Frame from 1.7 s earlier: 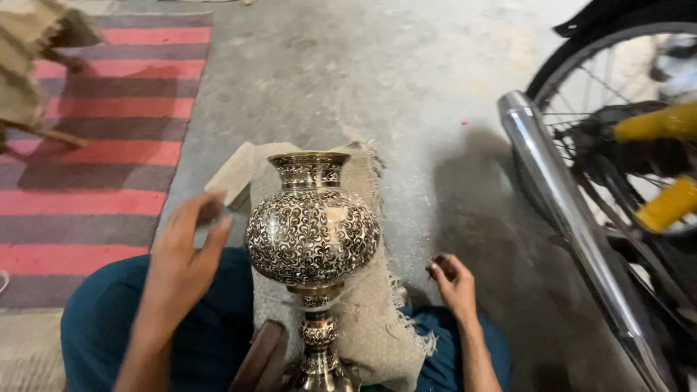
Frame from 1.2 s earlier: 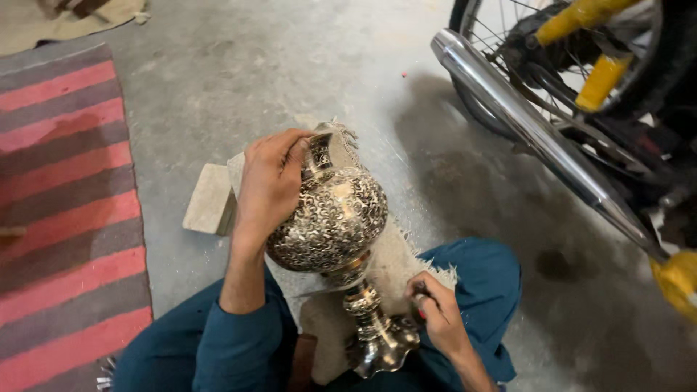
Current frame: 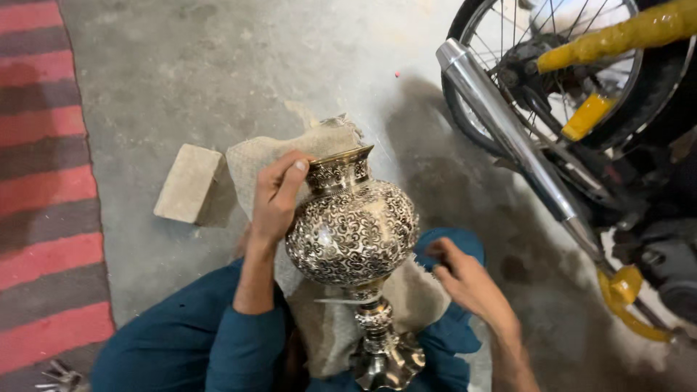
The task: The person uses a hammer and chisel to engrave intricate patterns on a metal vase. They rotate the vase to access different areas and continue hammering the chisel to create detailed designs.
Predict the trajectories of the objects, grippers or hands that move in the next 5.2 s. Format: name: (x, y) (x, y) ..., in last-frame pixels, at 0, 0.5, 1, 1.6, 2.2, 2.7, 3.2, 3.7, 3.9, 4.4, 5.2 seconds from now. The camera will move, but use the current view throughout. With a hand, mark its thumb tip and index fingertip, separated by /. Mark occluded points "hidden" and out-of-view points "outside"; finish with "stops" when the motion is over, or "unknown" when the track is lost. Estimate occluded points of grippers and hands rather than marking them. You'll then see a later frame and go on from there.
dark wooden mallet stick: (290, 355) (290, 355) (291, 368) (231, 290) (241, 214) (253, 207) (252, 198) (250, 203) (252, 198) (239, 199) (258, 194)
small metal chisel: (438, 255) (462, 205) (351, 134) (315, 139) (316, 141) (318, 142) (321, 144) (315, 150) stops
left hand: (304, 160)/(318, 162) (315, 145)/(325, 154) (281, 388)/(268, 363) (258, 325)/(222, 291) (262, 247)/(216, 200) (251, 234)/(217, 177) (247, 226)/(220, 174) (249, 226)/(205, 183) (251, 231)/(210, 183) (238, 228)/(200, 184) (216, 227)/(207, 177)
right hand: (438, 270)/(435, 250) (454, 212)/(448, 199) (357, 154)/(342, 135) (332, 149)/(309, 132) (329, 152)/(309, 134) (333, 152)/(311, 139) (331, 156)/(308, 139) (329, 160)/(308, 145) (330, 159)/(309, 144) (329, 163)/(306, 145) (331, 165)/(310, 146)

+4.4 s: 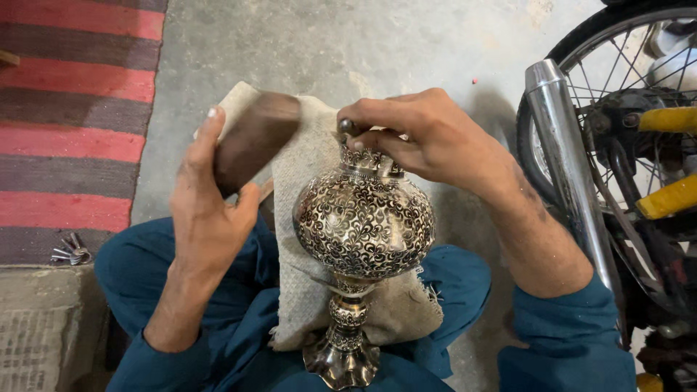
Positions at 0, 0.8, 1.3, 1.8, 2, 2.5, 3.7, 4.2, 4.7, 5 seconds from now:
dark wooden mallet stick: (249, 149) (272, 150) (272, 151) (288, 153) (289, 155) (286, 154) (288, 164) (298, 160) (289, 155) (293, 175)
small metal chisel: (346, 128) (351, 129) (353, 132) (357, 137) (357, 142) (359, 138) (363, 151) (362, 152) (355, 154) (354, 161)
left hand: (252, 178)/(226, 122) (230, 169)/(232, 117) (237, 169)/(231, 120) (231, 181)/(220, 115) (224, 171)/(238, 120) (218, 171)/(228, 123) (216, 169)/(232, 112) (204, 172)/(233, 119) (185, 167)/(237, 108) (198, 157)/(239, 108)
right hand: (359, 146)/(341, 119) (359, 149)/(345, 122) (361, 151)/(346, 125) (362, 153)/(350, 129) (364, 155)/(352, 128) (365, 152)/(352, 124) (367, 161)/(358, 140) (362, 163)/(352, 140) (360, 165)/(350, 142) (359, 162)/(350, 147)

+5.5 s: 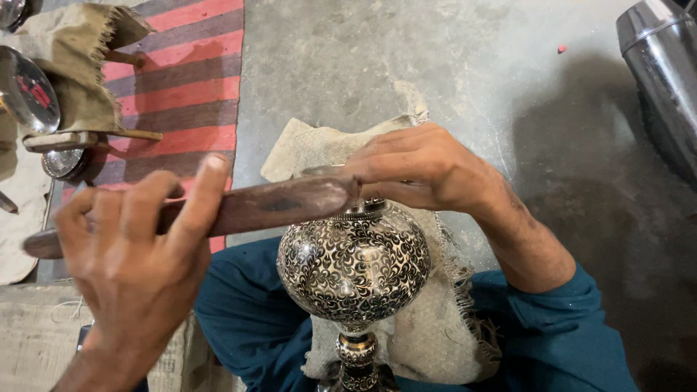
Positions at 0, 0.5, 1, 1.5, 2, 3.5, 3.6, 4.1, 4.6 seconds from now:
dark wooden mallet stick: (231, 211) (226, 211) (234, 224) (219, 198) (276, 296) (325, 265) (325, 270) (296, 213) (286, 181)
small metal chisel: (358, 194) (359, 198) (362, 195) (434, 151) (526, 238) (474, 177) (417, 153) (369, 141) (366, 142)
left hand: (191, 212)/(205, 171) (192, 202)/(207, 163) (189, 202)/(218, 166) (190, 227)/(185, 168) (298, 264)/(298, 230) (322, 291)/(327, 271) (323, 303)/(322, 281) (303, 243)/(279, 202) (283, 218)/(253, 171)
right hand: (362, 193)/(344, 180) (363, 191)/(347, 179) (361, 193)/(348, 181) (418, 155)/(417, 153) (515, 225)/(518, 218) (457, 185)/(451, 162) (413, 174)/(407, 145) (369, 162)/(361, 133) (371, 160)/(356, 133)

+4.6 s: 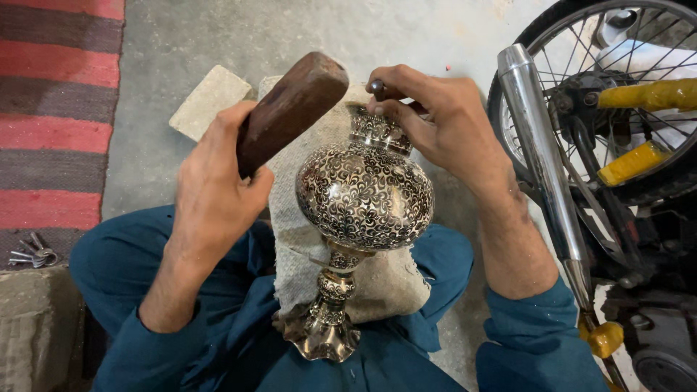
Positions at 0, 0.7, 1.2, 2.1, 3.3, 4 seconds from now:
dark wooden mallet stick: (281, 120) (292, 109) (297, 99) (286, 114) (296, 109) (299, 100)
small metal chisel: (377, 90) (378, 93) (380, 94) (386, 97) (385, 104) (383, 108)
left hand: (263, 163)/(251, 100) (262, 135)/(273, 73) (262, 130)/(269, 65) (254, 141)/(268, 66) (254, 132)/(284, 68) (255, 118)/(295, 61)
right hand: (375, 108)/(371, 80) (380, 109)/(373, 81) (381, 110)/(376, 84) (381, 114)/(375, 87) (381, 116)/(378, 90) (379, 121)/(376, 93)

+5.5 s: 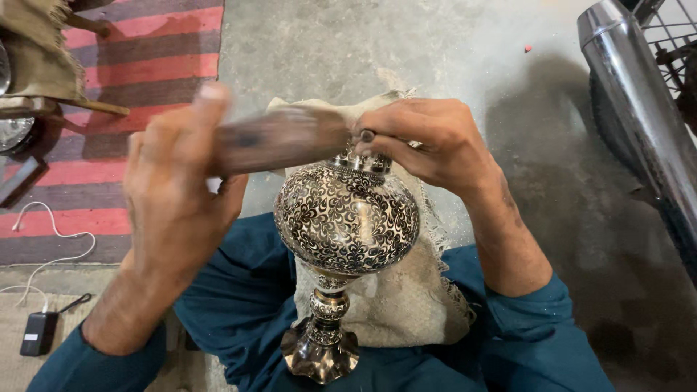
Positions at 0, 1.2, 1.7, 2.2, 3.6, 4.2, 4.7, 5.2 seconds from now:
dark wooden mallet stick: (256, 145) (250, 153) (250, 164) (259, 184) (230, 183) (250, 209) (275, 241) (275, 241)
small metal chisel: (367, 137) (374, 143) (369, 153) (369, 157) (493, 158) (469, 226) (459, 242) (509, 157)
left hand: (227, 146)/(230, 98) (202, 142)/(250, 113) (208, 142)/(251, 111) (214, 147)/(248, 108) (236, 226)/(224, 179) (368, 136)/(368, 107) (361, 110)/(372, 111) (311, 141)/(318, 128)
right hand: (364, 144)/(361, 128) (370, 151)/(364, 134) (366, 153)/(361, 140) (365, 159)/(362, 144) (484, 155)/(491, 149) (454, 212)/(458, 198) (451, 235)/(448, 206) (493, 160)/(501, 140)

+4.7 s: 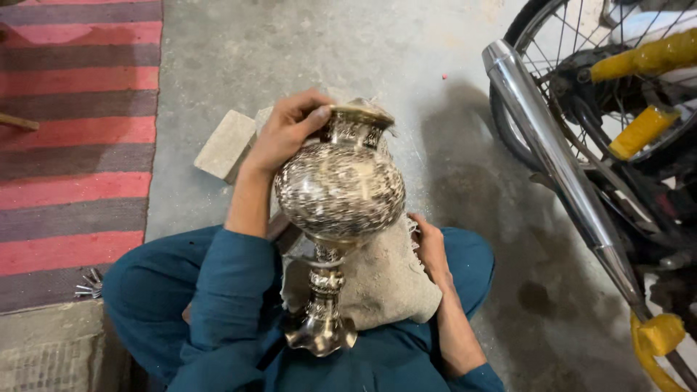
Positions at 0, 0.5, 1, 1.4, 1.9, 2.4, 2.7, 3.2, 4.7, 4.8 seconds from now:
dark wooden mallet stick: (279, 226) (279, 226) (248, 230) (234, 154) (241, 114) (238, 118) (235, 108) (245, 112) (251, 94) (252, 104)
small metal chisel: (416, 232) (460, 142) (346, 97) (339, 96) (344, 96) (346, 95) (342, 99) (346, 101) (354, 102) (353, 106)
left hand: (340, 108)/(347, 111) (285, 143)/(289, 131) (260, 273)/(252, 248) (269, 207)/(246, 172) (269, 170)/(245, 112) (259, 162)/(244, 101) (256, 154)/(246, 98) (252, 155)/(249, 95) (248, 146)/(247, 92) (249, 144)/(246, 91)
right hand: (408, 226)/(403, 202) (447, 146)/(452, 130) (346, 115)/(339, 89) (348, 110)/(339, 85) (350, 112)/(339, 87) (353, 110)/(338, 89) (349, 113)/(338, 86) (354, 115)/(341, 91) (358, 119)/(345, 96) (360, 120)/(346, 97)

